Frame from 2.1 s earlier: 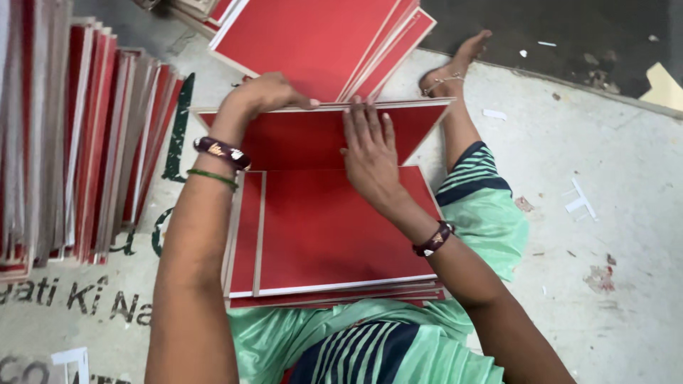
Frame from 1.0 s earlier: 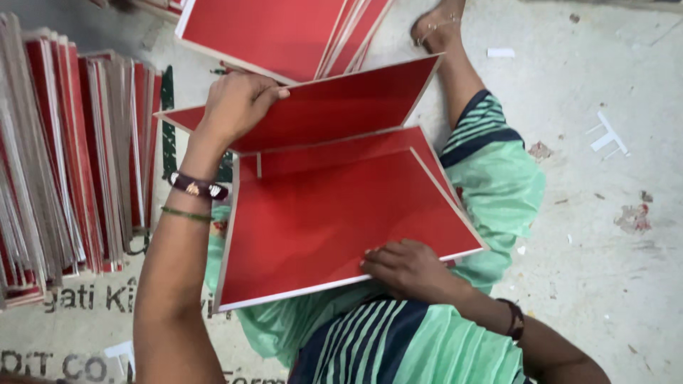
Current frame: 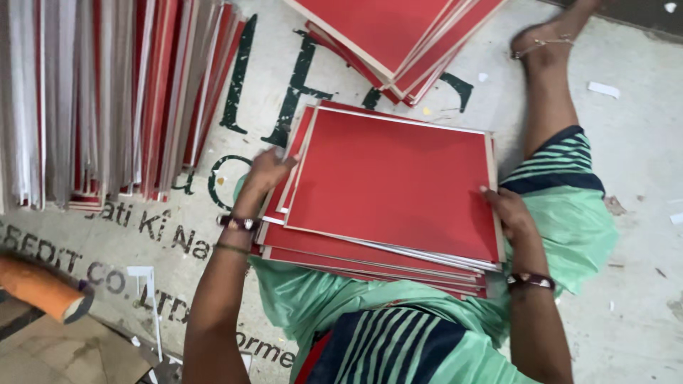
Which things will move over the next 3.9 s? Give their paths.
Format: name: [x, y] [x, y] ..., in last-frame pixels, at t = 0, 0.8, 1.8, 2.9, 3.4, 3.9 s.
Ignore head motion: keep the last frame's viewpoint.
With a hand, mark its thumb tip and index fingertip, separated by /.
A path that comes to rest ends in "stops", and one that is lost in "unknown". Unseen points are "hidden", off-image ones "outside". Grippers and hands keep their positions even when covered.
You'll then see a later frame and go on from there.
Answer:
stack of red boards: [386, 192] [391, 189] [405, 118] [467, 74] outside hidden
left hand: [305, 156]/[285, 148] [315, 161]/[298, 158] [293, 117]/[267, 80] [317, 117]/[309, 107] [56, 90]/[11, 79] unknown
right hand: [481, 189]/[480, 197] [473, 179]/[468, 179] [495, 146]/[518, 95] [503, 54]/[525, 21] outside unknown

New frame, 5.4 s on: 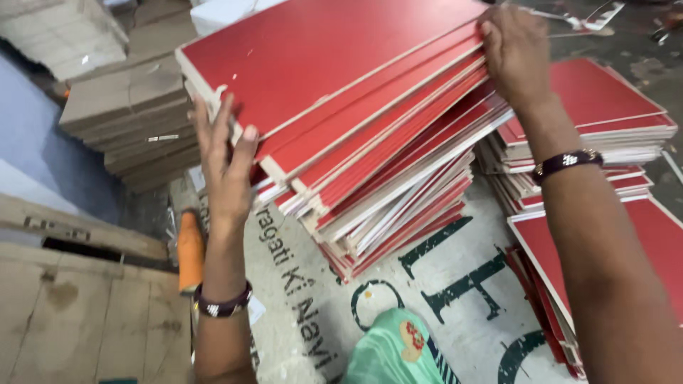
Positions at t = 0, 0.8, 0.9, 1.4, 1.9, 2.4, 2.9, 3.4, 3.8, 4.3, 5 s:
stack of red boards: [341, 80] [313, 124] [313, 124] hidden hidden hidden hidden hidden hidden hidden hidden
stack of red boards: [587, 261] [587, 261] [587, 261] [610, 288] [621, 280] [592, 307] [563, 318] [555, 314] [551, 315] [542, 322] outside
left hand: [247, 132]/[225, 98] [436, 360]/[436, 350] [448, 356]/[448, 346] [547, 340]/[536, 333] [569, 323]/[544, 324] [527, 354]/[515, 350] [505, 355]/[498, 358] [471, 336]/[454, 318] [460, 274]/[446, 257] [494, 266]/[474, 260] outside
right hand: [488, 27]/[486, 29] outside outside [641, 354]/[651, 345] [587, 345]/[598, 339] [674, 382]/[678, 375] outside unknown

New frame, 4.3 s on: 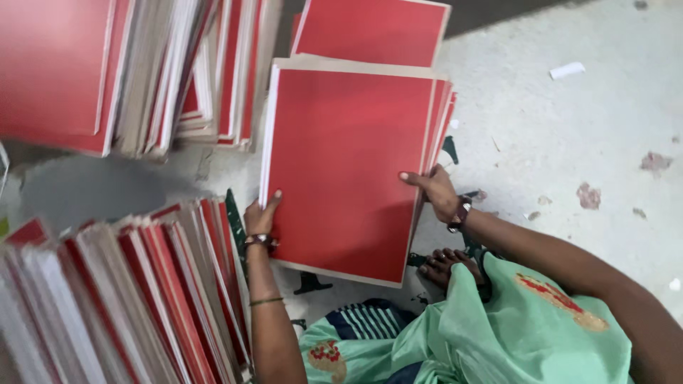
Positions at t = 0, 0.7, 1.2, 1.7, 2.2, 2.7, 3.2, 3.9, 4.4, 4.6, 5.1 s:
stack of red boards: [350, 171] [410, 122] [418, 178] [416, 189] [419, 191] [405, 179] [378, 185] [455, 171] [439, 163] [440, 163] [441, 157]
left hand: [283, 187]/[274, 191] [417, 182]/[425, 171] [368, 228]/[358, 218] [333, 293]/[270, 321] [333, 341]/[298, 358] [335, 353]/[302, 380] [348, 357]/[318, 381] [337, 344]/[312, 353] [459, 261]/[442, 262] [470, 235]/[450, 222] [337, 236]/[299, 253]
right hand: [401, 173]/[405, 164] [459, 124]/[459, 37] [398, 179]/[384, 127] [397, 190]/[377, 132] [405, 190]/[393, 136] [405, 170]/[396, 116] [441, 175]/[436, 118] [436, 181]/[400, 138] [403, 177]/[370, 132] [384, 170]/[364, 143] [383, 168]/[355, 137]

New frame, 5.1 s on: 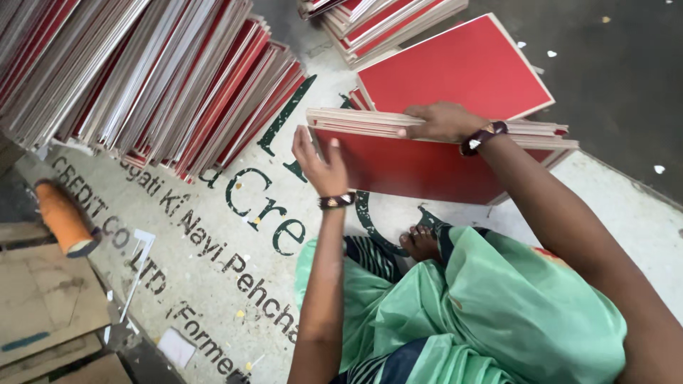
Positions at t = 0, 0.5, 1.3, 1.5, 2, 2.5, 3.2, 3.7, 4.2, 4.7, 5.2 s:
stack of red boards: [432, 155] [435, 149] [420, 162] [416, 158] [418, 156] [431, 156] [430, 152] [428, 150] [431, 137] [432, 147] [430, 149]
red board with pale border: [427, 165] [422, 187] [409, 244] [409, 244] [409, 244] [409, 244] [409, 244] hidden hidden hidden hidden
red board with pale border: hidden hidden hidden hidden hidden [427, 166] [425, 215] [408, 237] [408, 237] hidden hidden
red board with pale border: hidden hidden hidden hidden hidden hidden hidden [424, 161] [430, 172] [416, 238] [405, 236]
left hand: [336, 139]/[310, 121] [323, 175]/[314, 171] [307, 195]/[314, 197] [313, 176]/[312, 165] [299, 119]/[283, 101] [317, 138]/[314, 120] [306, 203]/[311, 210] [296, 169]/[301, 161] [320, 146]/[314, 142] [295, 243]/[300, 239] [315, 152]/[312, 133]
right hand: [398, 132]/[406, 110] [404, 128]/[412, 105] [397, 146]/[406, 126] [388, 144]/[400, 125] [387, 139]/[401, 123] [396, 133]/[414, 117] [394, 129]/[407, 112] [396, 124]/[407, 107] [394, 123]/[408, 112] [396, 118]/[410, 106] [394, 120]/[409, 111]

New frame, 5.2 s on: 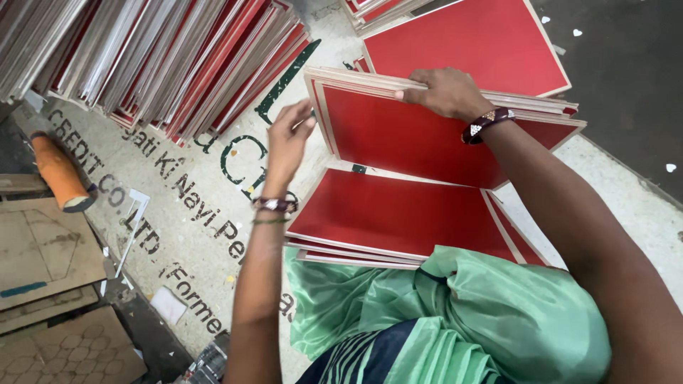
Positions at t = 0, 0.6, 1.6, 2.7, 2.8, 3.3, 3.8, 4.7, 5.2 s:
stack of red boards: [432, 128] [429, 128] [432, 127] [431, 127] [432, 127] [432, 121] [429, 120] [433, 111] [429, 118]
red board with pale border: hidden [426, 136] [396, 216] [396, 216] [396, 216] [396, 216] hidden hidden hidden
red board with pale border: hidden hidden hidden [426, 139] [425, 140] [419, 196] [382, 214] stops
red board with pale border: hidden hidden hidden hidden hidden hidden [425, 130] [427, 138] [408, 191]
left hand: [311, 123]/[309, 103] [323, 107]/[314, 84] [280, 192]/[289, 192] [321, 78]/[313, 86] [319, 80]/[313, 87] [306, 174]/[310, 176] [278, 166]/[283, 162] [320, 86]/[318, 93] [297, 174]/[308, 178]
right hand: [397, 94]/[414, 85] [395, 92]/[415, 89] [396, 91]/[415, 87] [395, 95]/[414, 91] [395, 96]/[415, 93] [400, 85]/[415, 79] [400, 83]/[418, 78] [397, 89]/[415, 82] [407, 83]/[426, 81]

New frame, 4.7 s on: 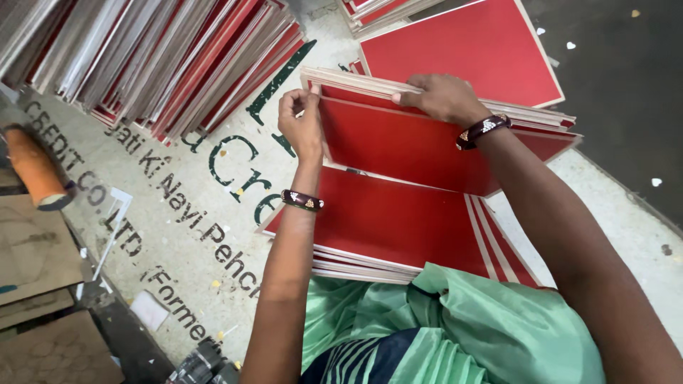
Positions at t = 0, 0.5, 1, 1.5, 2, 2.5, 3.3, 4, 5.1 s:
stack of red boards: [429, 119] [425, 127] [417, 129] [405, 134] [402, 116] [399, 122] [398, 125] [401, 121] [398, 117]
red board with pale border: [422, 147] [401, 201] [386, 223] [386, 223] [386, 223] hidden hidden hidden hidden
red board with pale border: hidden hidden hidden [400, 149] [397, 167] [388, 231] [408, 240] hidden hidden
red board with pale border: hidden hidden hidden hidden hidden [405, 136] [414, 139] [409, 240] hidden
red board with pale border: hidden hidden hidden hidden hidden hidden hidden [411, 134] [408, 241]
left hand: [314, 89]/[312, 97] [289, 179]/[299, 184] [333, 127]/[325, 119] [393, 89]/[374, 91] [376, 90]/[358, 90] [380, 77]/[357, 85] [378, 77]/[353, 80] [383, 78]/[358, 84] [382, 77]/[356, 70]
right hand: [394, 96]/[411, 89] [403, 90]/[422, 89] [401, 96]/[420, 91] [509, 113]/[534, 93] [511, 179]/[527, 175] [495, 298]/[478, 282] [518, 139]/[524, 120] [506, 144]/[529, 121] [529, 316]/[479, 302]

